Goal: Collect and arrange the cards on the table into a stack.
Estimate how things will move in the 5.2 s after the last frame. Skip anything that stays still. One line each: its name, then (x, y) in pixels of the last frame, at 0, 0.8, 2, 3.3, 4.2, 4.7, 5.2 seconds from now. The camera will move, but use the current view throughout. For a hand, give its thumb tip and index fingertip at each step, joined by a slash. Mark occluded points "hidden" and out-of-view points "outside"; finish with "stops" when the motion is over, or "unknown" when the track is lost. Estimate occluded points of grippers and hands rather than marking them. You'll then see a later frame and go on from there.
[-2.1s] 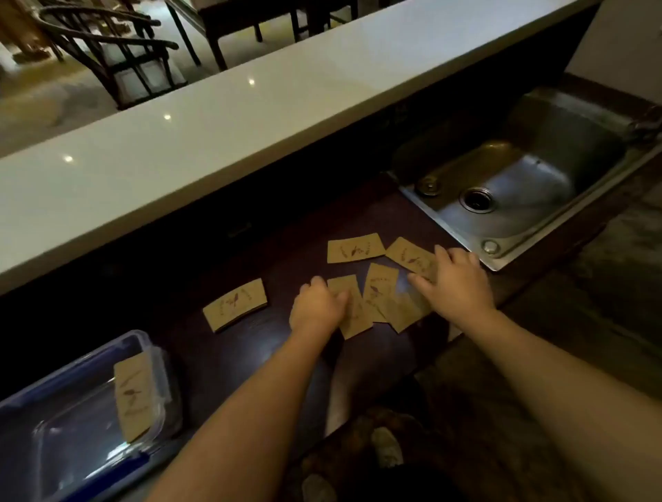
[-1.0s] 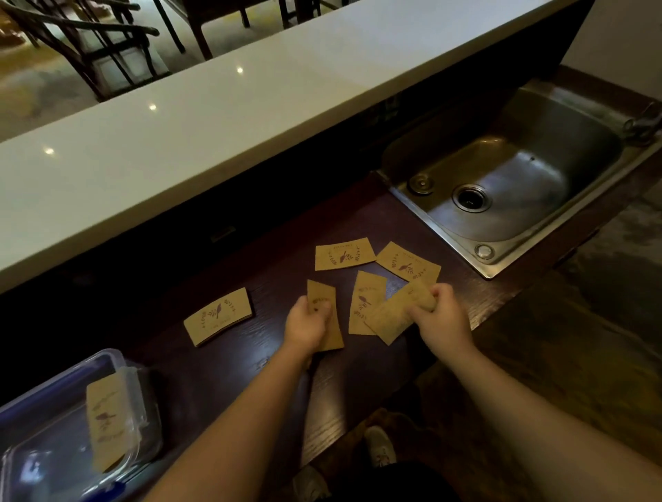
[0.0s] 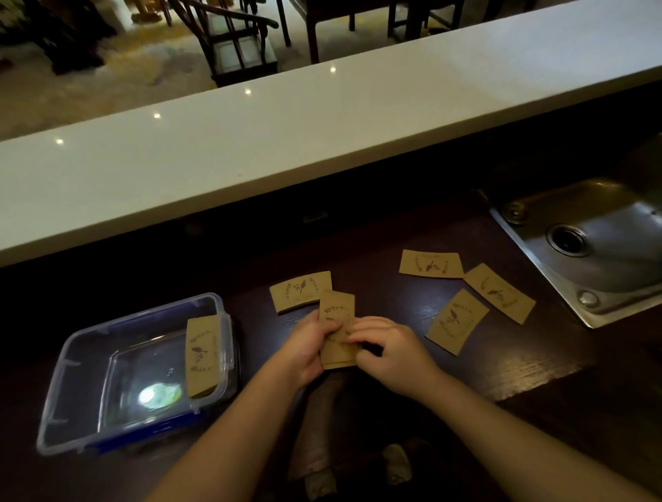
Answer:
brown printed card: (457, 321) (429, 312) (344, 324) hidden hidden hidden hidden
brown printed card: (500, 293) (500, 293) (490, 285) (330, 333) hidden hidden hidden
brown printed card: (431, 264) (431, 264) (431, 264) (431, 264) (394, 274) (313, 336) (322, 313)
left hand: (340, 324)/(350, 311) (322, 324)/(330, 311) (335, 308)/(343, 308) (326, 319)/(333, 308) (299, 313)/(306, 306) (311, 319)/(316, 311) (329, 326)/(297, 292)
right hand: (357, 352)/(343, 337) (435, 318)/(445, 314) (494, 286)/(518, 275) (336, 311)/(343, 325) (401, 271)/(397, 277) (315, 324)/(326, 326) (325, 312)/(329, 292)

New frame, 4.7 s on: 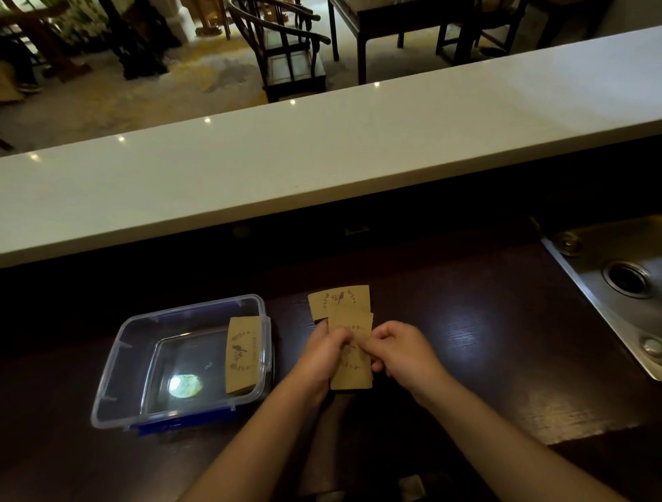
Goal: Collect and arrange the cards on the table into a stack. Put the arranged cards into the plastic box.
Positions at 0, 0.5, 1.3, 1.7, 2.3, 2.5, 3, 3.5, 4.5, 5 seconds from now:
brown printed card: (351, 350) (361, 328) hidden hidden hidden hidden hidden hidden hidden hidden
stack of brown cards: (339, 300) (339, 300) (344, 297) (342, 297) (344, 301) (345, 301) (344, 299) (349, 315) (260, 369) (179, 354)
left hand: (351, 333)/(355, 325) (368, 342)/(337, 304) (336, 318)/(329, 268) (328, 315)/(328, 276) (327, 316)/(328, 281) (328, 318)/(328, 281) (337, 313)/(332, 294) (342, 334)/(333, 299) (254, 373)/(262, 359) (172, 356)/(177, 352)
right hand: (354, 338)/(364, 341) (364, 326)/(369, 307) (351, 293)/(366, 277) (344, 310)/(345, 265) (356, 318)/(347, 270) (344, 308)/(351, 270) (354, 313)/(345, 296) (359, 331)/(356, 290) (253, 340)/(251, 298) (265, 343)/(283, 320)

